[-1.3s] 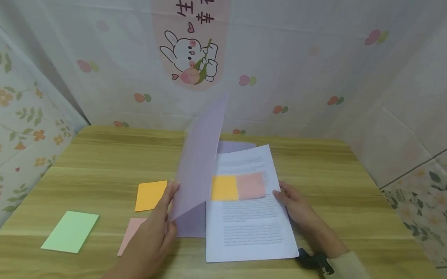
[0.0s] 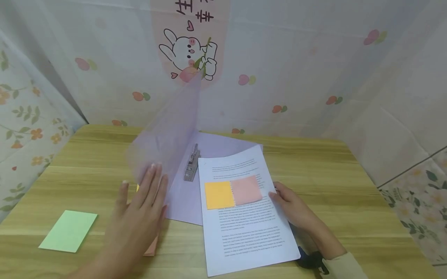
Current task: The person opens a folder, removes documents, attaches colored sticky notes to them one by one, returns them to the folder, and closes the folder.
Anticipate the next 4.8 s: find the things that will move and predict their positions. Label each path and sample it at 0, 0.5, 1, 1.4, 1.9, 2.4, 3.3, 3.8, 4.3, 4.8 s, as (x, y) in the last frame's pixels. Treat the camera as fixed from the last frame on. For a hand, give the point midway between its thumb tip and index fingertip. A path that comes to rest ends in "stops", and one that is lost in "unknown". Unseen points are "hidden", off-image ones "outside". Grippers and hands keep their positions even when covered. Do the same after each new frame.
purple folder: (183, 172) (177, 172) (174, 176) (176, 179) (174, 178) (173, 179) (173, 179) (174, 180) (175, 181) (174, 184)
printed documents with sticky notes: (243, 208) (243, 207) (244, 209) (239, 207) (228, 186) (225, 182) stops
pink sticky note pad: (152, 246) (152, 246) (141, 241) (143, 247) (134, 247) stops
left hand: (166, 188) (139, 190) (141, 208) (145, 224) (146, 220) (145, 213) (184, 155) (188, 154) (184, 155) (183, 169)
right hand: (269, 189) (268, 189) (269, 190) (267, 186) (258, 167) (255, 166) (252, 170) stops

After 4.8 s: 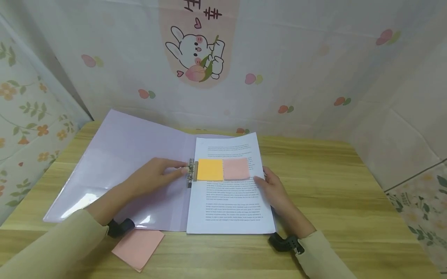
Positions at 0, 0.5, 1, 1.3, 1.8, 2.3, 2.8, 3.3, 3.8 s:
purple folder: (179, 184) (180, 163) (180, 167) (179, 167) (179, 168) (179, 169) (176, 178) stops
left hand: (188, 169) (193, 182) (192, 198) (192, 200) (189, 196) (185, 192) (175, 177) unknown
right hand: (258, 171) (257, 170) (257, 171) (257, 171) (258, 171) (261, 170) (259, 172) (258, 178) (258, 182)

